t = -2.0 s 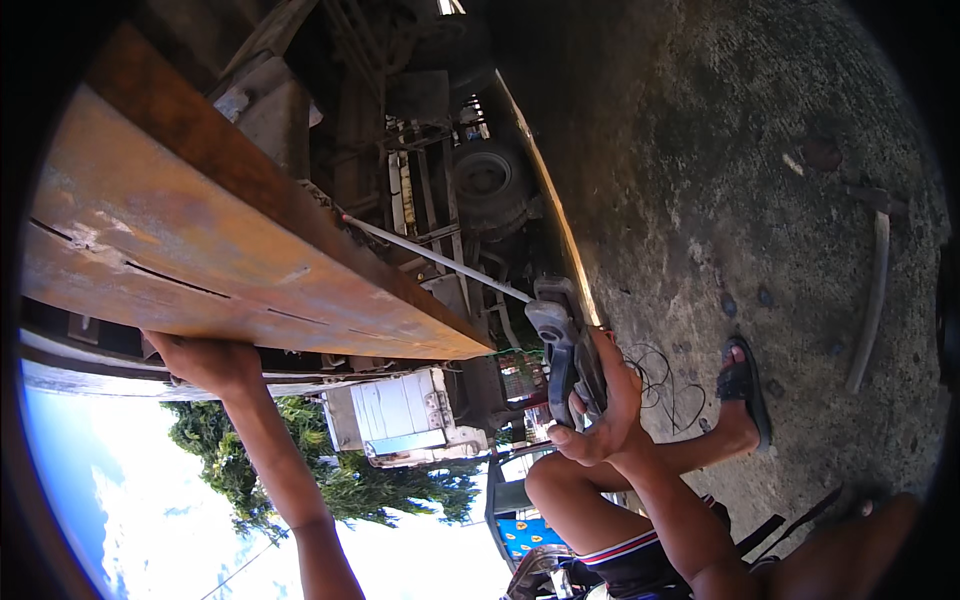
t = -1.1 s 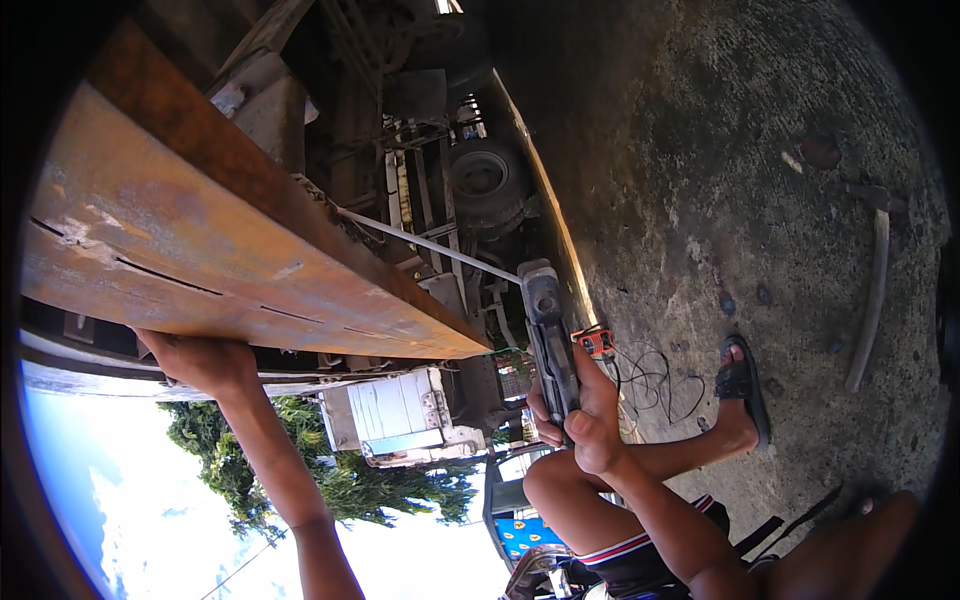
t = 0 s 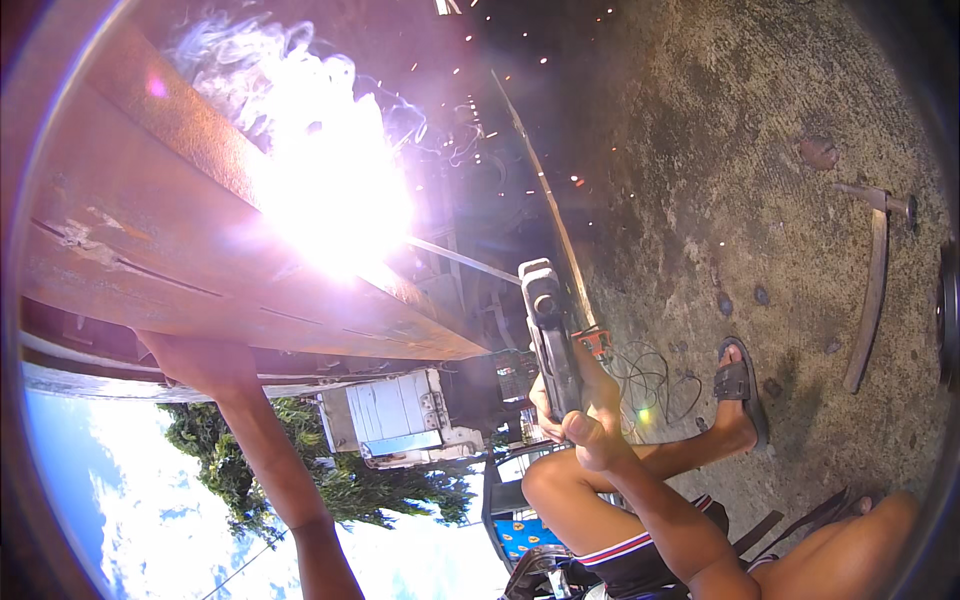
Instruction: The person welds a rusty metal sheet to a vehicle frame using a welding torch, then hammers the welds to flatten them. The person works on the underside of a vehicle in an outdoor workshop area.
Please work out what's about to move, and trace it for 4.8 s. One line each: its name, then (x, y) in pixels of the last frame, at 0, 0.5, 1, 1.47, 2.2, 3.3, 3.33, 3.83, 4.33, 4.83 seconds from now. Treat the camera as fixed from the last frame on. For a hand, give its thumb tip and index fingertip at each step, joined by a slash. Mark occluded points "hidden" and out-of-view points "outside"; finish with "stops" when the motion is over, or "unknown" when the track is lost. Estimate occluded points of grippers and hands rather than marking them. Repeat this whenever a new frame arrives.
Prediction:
left hand: (162, 293)/(133, 281) (143, 318)/(136, 285) (144, 319)/(140, 287) (145, 319)/(141, 289) (180, 287)/(138, 288) (143, 326)/(134, 295) stops
right hand: (569, 418)/(539, 341) (580, 417)/(558, 335) (571, 428)/(546, 341) (569, 427)/(543, 342) (564, 428)/(542, 338) (562, 422)/(545, 340) (561, 424)/(544, 342) (558, 429)/(538, 340) stops

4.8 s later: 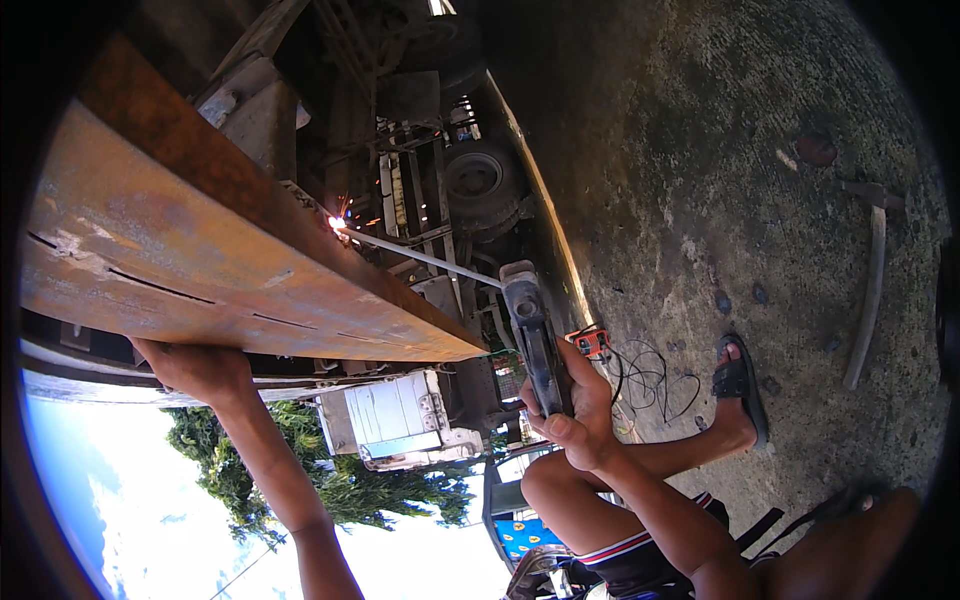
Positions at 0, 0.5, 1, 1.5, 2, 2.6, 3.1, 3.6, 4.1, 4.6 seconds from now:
right hand: (557, 428)/(532, 339) (553, 429)/(534, 336) (551, 425)/(534, 332) (557, 408)/(536, 331) (550, 421)/(529, 333) (547, 421)/(527, 332) (546, 421)/(528, 330) (544, 421)/(527, 331) (551, 406)/(534, 328) (536, 415)/(522, 330)

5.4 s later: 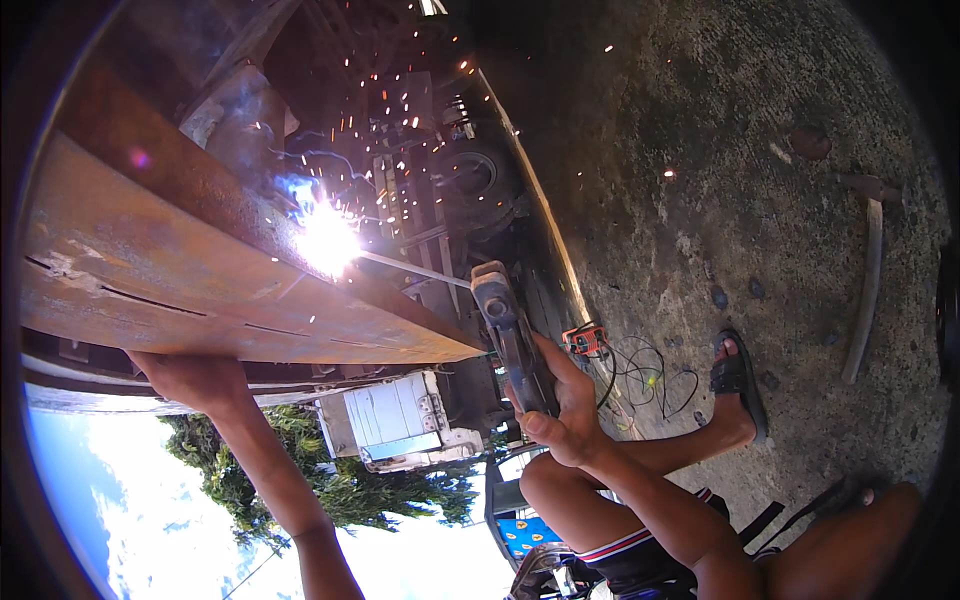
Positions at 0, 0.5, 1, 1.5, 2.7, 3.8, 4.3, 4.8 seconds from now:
black electrode holder with welding rod: (511, 339) (509, 339) (538, 320) (513, 334) (501, 335) (502, 348) (503, 351) (496, 355)
right hand: (525, 420)/(511, 334) (522, 422)/(507, 335) (544, 396)/(533, 321) (526, 414)/(513, 331) (520, 414)/(502, 332) (500, 425)/(508, 327) (549, 367)/(484, 349) (490, 434)/(510, 333)

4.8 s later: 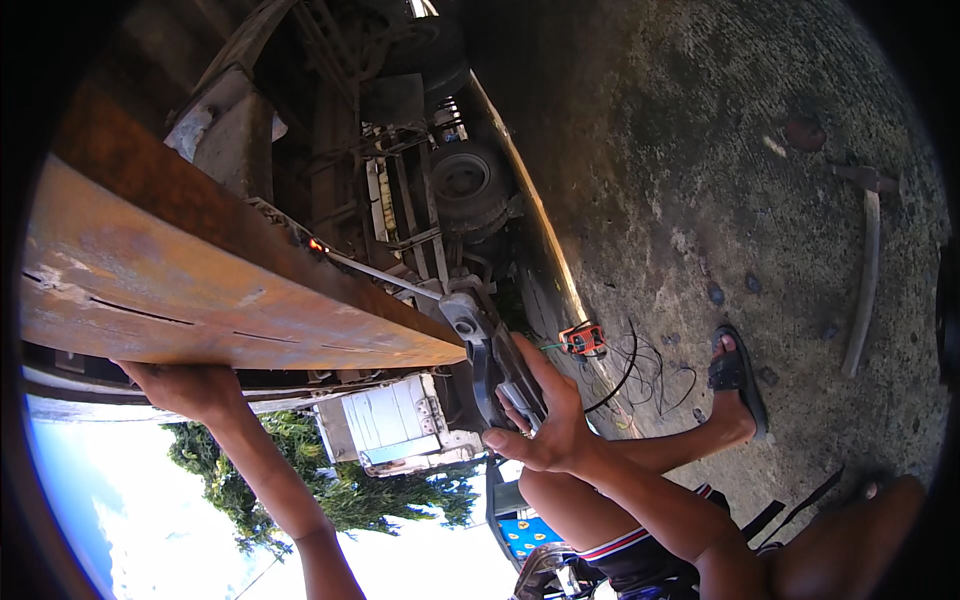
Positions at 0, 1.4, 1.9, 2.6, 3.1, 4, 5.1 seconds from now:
black electrode holder with welding rod: (489, 357) (495, 343) (492, 341) (496, 333) stops
right hand: (484, 438)/(503, 335) (497, 428)/(497, 332) (497, 424)/(496, 330) (505, 414)/(497, 331) (498, 417)/(492, 332) (499, 417)/(487, 334) (505, 409)/(490, 343)

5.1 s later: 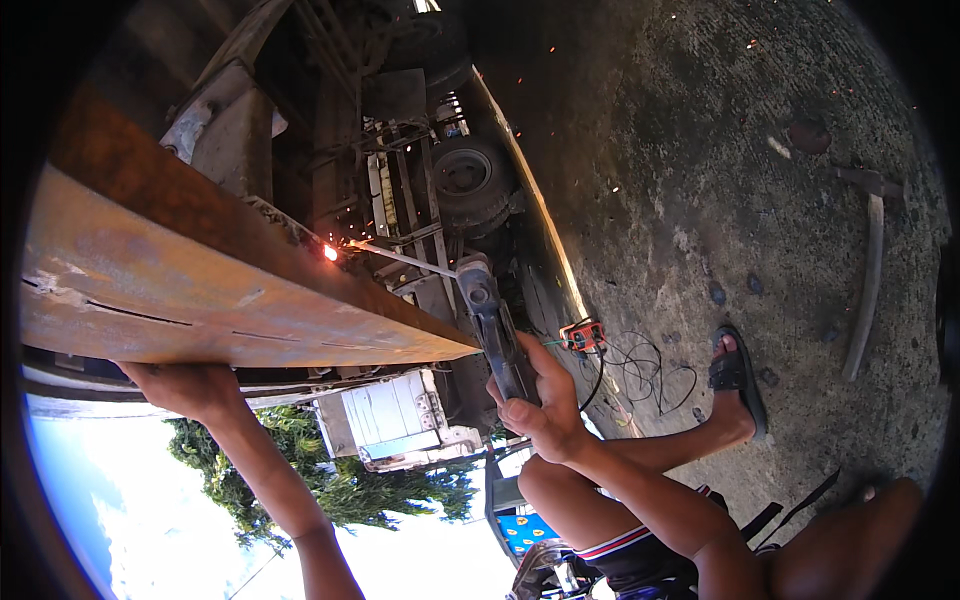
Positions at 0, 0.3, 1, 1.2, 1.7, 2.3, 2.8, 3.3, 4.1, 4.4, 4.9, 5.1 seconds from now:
black electrode holder with welding rod: (494, 330) (487, 336) (484, 336) (483, 337) (483, 336) (513, 315) (485, 334) (481, 336) (494, 345) (488, 338) (478, 339) (476, 339)
right hand: (505, 407)/(490, 340) (501, 413)/(490, 334) (498, 413)/(485, 335) (495, 414)/(485, 335) (494, 414)/(480, 346) (517, 389)/(498, 331) (500, 408)/(485, 336) (497, 409)/(484, 336) (523, 383)/(481, 347) (517, 389)/(479, 346) (512, 390)/(471, 345) (508, 391)/(469, 347)

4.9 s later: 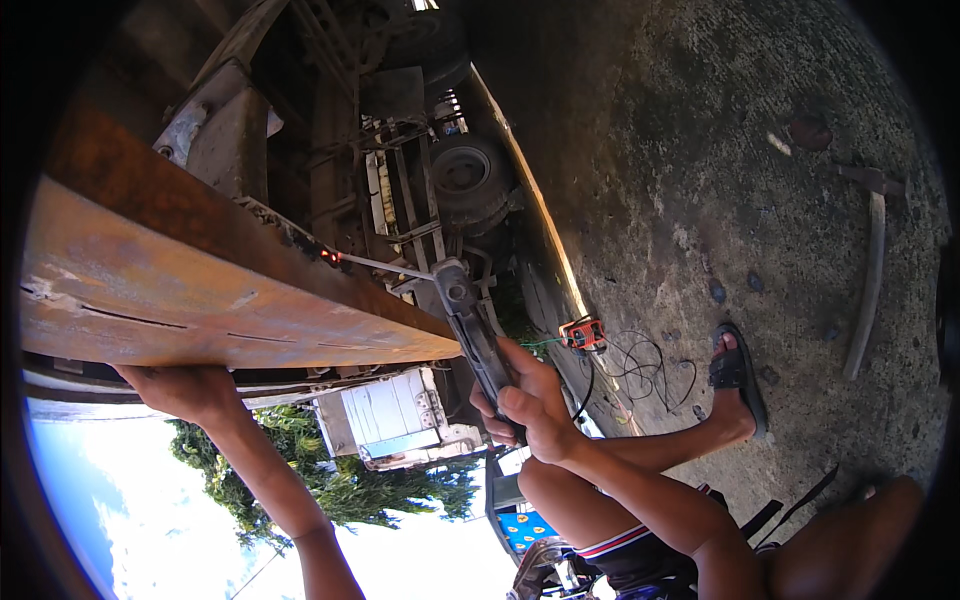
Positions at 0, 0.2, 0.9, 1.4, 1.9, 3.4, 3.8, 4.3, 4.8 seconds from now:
black electrode holder with welding rod: (475, 339) (473, 340) (477, 339) (485, 335) (470, 346) (573, 299) (658, 251) (746, 254) (638, 283)
left hand: (119, 354)/(112, 322) (117, 355)/(112, 322) (118, 355)/(115, 321) (119, 355)/(113, 323) (120, 353)/(113, 323) (150, 337)/(150, 309) (159, 288)/(194, 222) (143, 294)/(188, 213) (185, 336)/(179, 257)
right hand: (510, 391)/(469, 344) (506, 392)/(466, 347) (512, 385)/(466, 348) (522, 383)/(475, 345) (512, 383)/(460, 340) (567, 330)/(562, 313) (654, 281)/(640, 271) (751, 274)/(726, 243) (658, 322)/(628, 289)

